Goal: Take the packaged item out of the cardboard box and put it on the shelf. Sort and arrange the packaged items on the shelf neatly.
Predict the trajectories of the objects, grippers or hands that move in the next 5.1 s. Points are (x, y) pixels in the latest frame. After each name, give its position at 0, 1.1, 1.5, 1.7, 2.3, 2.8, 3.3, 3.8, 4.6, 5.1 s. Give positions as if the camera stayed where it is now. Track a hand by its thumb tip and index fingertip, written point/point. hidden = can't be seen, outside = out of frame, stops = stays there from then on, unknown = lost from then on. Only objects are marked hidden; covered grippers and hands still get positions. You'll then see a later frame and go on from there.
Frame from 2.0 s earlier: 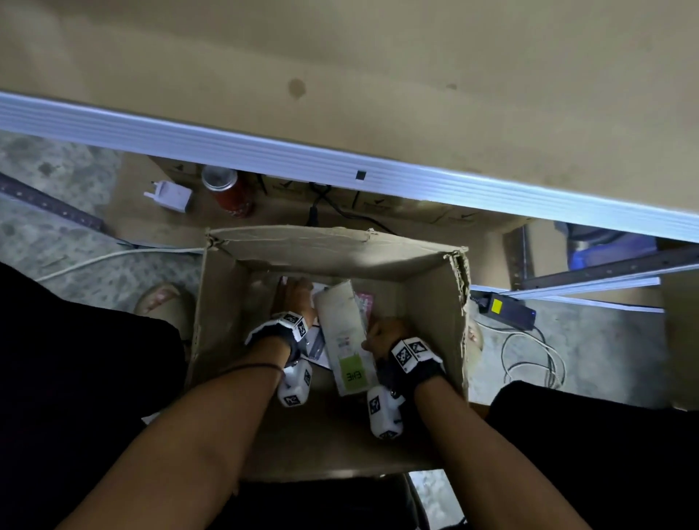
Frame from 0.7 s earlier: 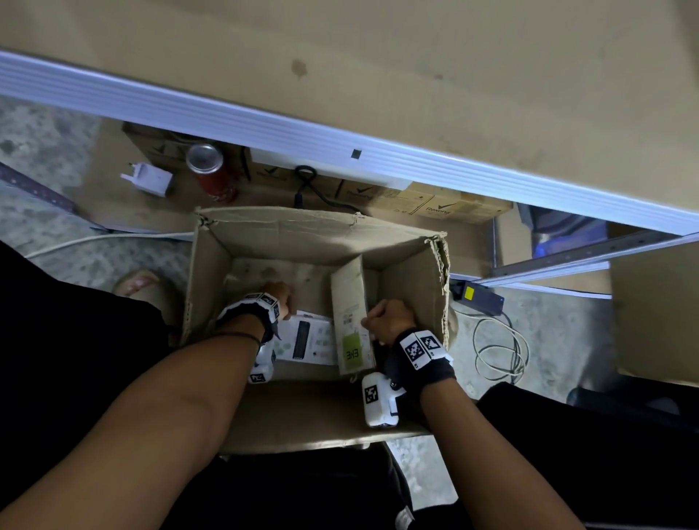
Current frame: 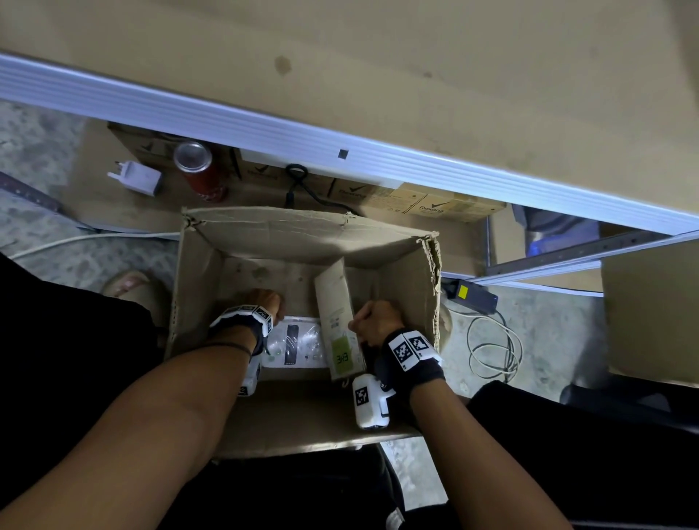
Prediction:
pink and white packet with black stripe: (295, 342) (316, 310) (327, 280) (322, 252) outside outside outside outside outside outside
green ENE packet of white socks: (339, 319) (342, 280) (409, 276) (463, 243) outside outside outside outside outside outside
left hand: (270, 317)/(277, 320) (294, 304)/(296, 307) (301, 279)/(305, 280) (296, 253)/(298, 253) unknown
right hand: (350, 326)/(355, 325) (387, 273)/(377, 258) (478, 234)/(454, 238) (605, 196)/(576, 209) outside outside outside outside outside outside

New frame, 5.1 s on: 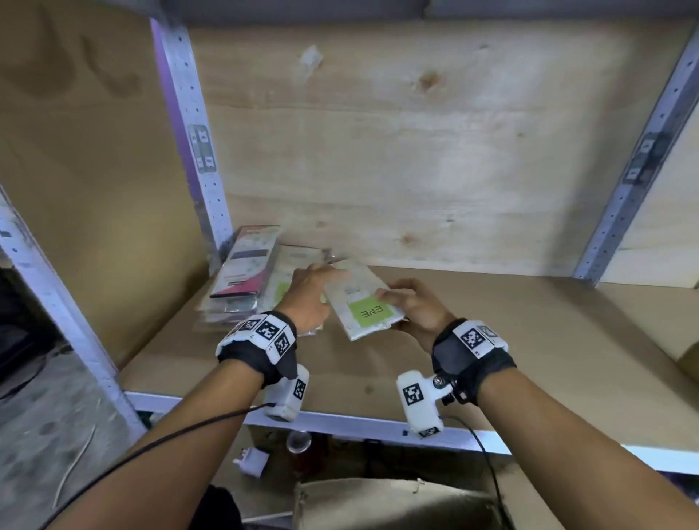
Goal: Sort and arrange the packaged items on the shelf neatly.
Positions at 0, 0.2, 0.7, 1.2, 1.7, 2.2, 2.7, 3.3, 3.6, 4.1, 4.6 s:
green ENE packet of white socks: (360, 297) (402, 294) (450, 279) (411, 296) (411, 327) (433, 314) (471, 331) (489, 327) (523, 321) (540, 315) (549, 301)
left hand: (327, 306)/(346, 274) (376, 296)/(388, 275) (442, 279)/(421, 293) (405, 286)/(401, 280) (369, 274)/(370, 281) (440, 317)/(439, 309) (469, 333)/(443, 315) (503, 322)/(482, 312) (536, 318)/(517, 307) (556, 311)/(538, 301) (479, 289)/(474, 283)
right hand: (378, 293)/(389, 287) (428, 286)/(431, 287) (510, 266)/(493, 282) (445, 314)/(437, 308) (453, 335)/(443, 327) (475, 333)/(471, 327) (505, 349)/(508, 343) (530, 336)/(533, 328) (559, 330)/(560, 322) (574, 322)/(572, 315) (554, 311)/(547, 305)

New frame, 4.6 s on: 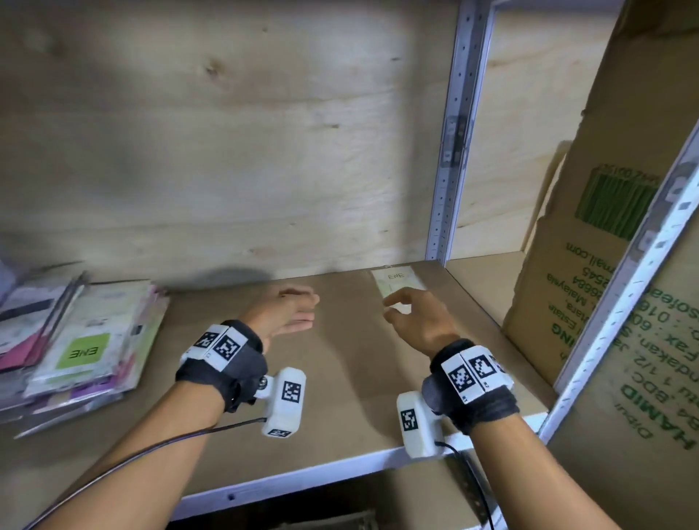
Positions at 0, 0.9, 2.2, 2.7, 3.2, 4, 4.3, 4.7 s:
green ENE packet of white socks: (401, 291) (413, 300) (413, 300) (413, 300) (413, 300) hidden hidden hidden
green ENE packet of grey socks: (94, 333) (100, 329) (283, 319) (304, 330) (378, 286) (409, 298) stops
left hand: (316, 298)/(314, 291) outside/(2, 361) (256, 319)/(254, 331) (292, 346)/(293, 333) (366, 297)/(357, 296) (407, 308)/(392, 303) (406, 307)/(390, 304) (345, 296)/(329, 298)
right hand: (385, 309)/(382, 302) (73, 340)/(140, 333) (307, 331)/(314, 331) (329, 340)/(342, 332) (404, 309)/(411, 297) (436, 310)/(443, 304) (435, 312)/(443, 308) (403, 291)/(407, 287)

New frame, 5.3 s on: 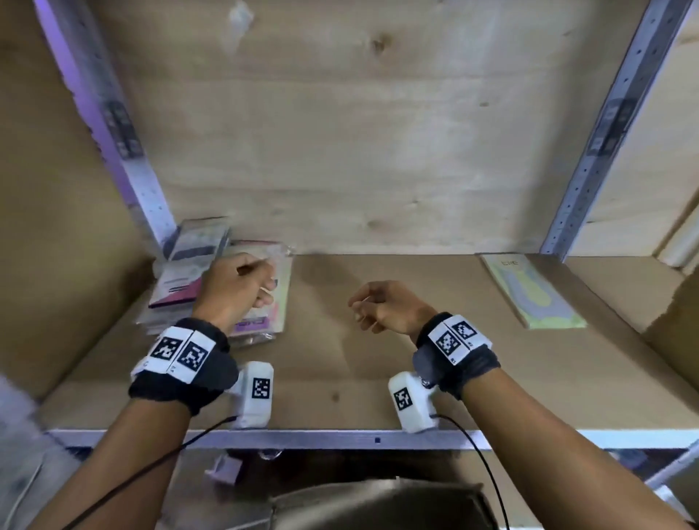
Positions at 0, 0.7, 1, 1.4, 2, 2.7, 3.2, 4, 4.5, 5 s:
green ENE packet of grey socks: (258, 262) (249, 287) (292, 288) (363, 265) (410, 290) (403, 319) (411, 313) (419, 293) (425, 314) (436, 316)
left hand: (270, 261)/(273, 273) (193, 279)/(200, 294) (240, 306)/(253, 272) (343, 274)/(332, 281) (381, 269)/(381, 266) (349, 275)/(359, 286) (352, 278)/(356, 281) (411, 316)/(398, 301) (415, 328)/(392, 308) (421, 324)/(412, 323)
right hand: (356, 306)/(352, 306) (253, 308)/(282, 294) (308, 294)/(321, 274) (407, 228)/(396, 244) (437, 304)/(451, 314) (443, 315)/(444, 318) (451, 316)/(450, 320) (442, 319)/(442, 316) (455, 335)/(460, 327) (453, 328)/(458, 331)

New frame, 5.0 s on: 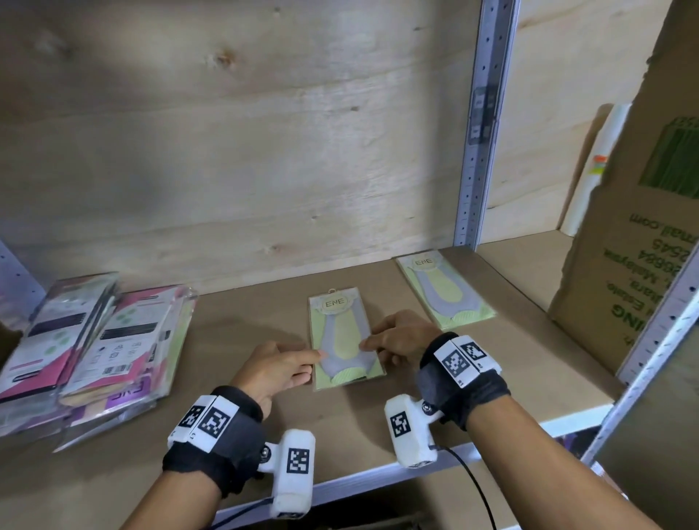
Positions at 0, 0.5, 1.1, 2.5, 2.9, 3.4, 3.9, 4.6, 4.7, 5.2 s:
green ENE packet of grey socks: (344, 338) (386, 292) (441, 285) stops
pink ENE packet of beige stockings: (124, 342) (124, 342) (124, 342) (124, 342) (124, 342) (128, 338) (150, 348) (233, 332) (240, 330) (302, 331)
left hand: (324, 352)/(315, 352) (372, 324)/(362, 304) (445, 306)/(422, 293) (283, 318)/(277, 314) (132, 314)/(140, 324) (46, 332)/(58, 340) (82, 362)/(84, 349) (202, 317)/(209, 322) (216, 331)/(220, 323) (264, 322)/(267, 319)
right hand: (360, 348)/(370, 348) (414, 308)/(418, 300) (476, 300)/(478, 288) (365, 306)/(363, 303) (223, 337)/(221, 337) (109, 369)/(168, 353) (177, 361)/(187, 355) (268, 360)/(251, 344) (276, 370)/(267, 342) (345, 326)/(346, 321)

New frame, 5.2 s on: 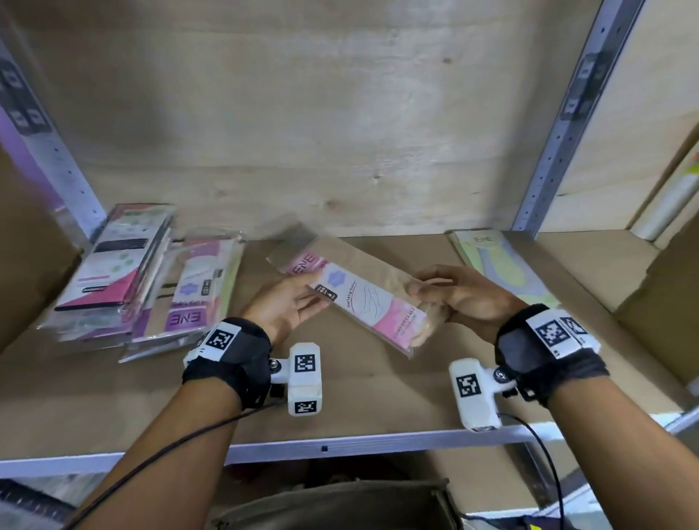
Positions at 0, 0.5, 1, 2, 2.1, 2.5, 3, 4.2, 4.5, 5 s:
pink ENE packet of beige stockings: (358, 290) (370, 315) (347, 312) (304, 276) (308, 277) (309, 279) (309, 280) (312, 278) (322, 279) (329, 275)
left hand: (321, 275)/(323, 272) (288, 262)/(295, 281) (246, 255)/(276, 276) (296, 278)/(298, 275) (299, 279)/(299, 275) (298, 281)/(299, 276) (300, 278)/(302, 273) (334, 298)/(328, 276) (342, 307)/(342, 286) (352, 321)/(337, 280)
right hand: (408, 291)/(406, 287) (428, 309)/(418, 296) (406, 307)/(396, 292) (381, 283)/(376, 283) (381, 286)/(375, 284) (384, 288)/(384, 288) (380, 285)/(369, 292) (381, 296)/(383, 293) (382, 303)/(375, 299) (381, 295)/(378, 301)

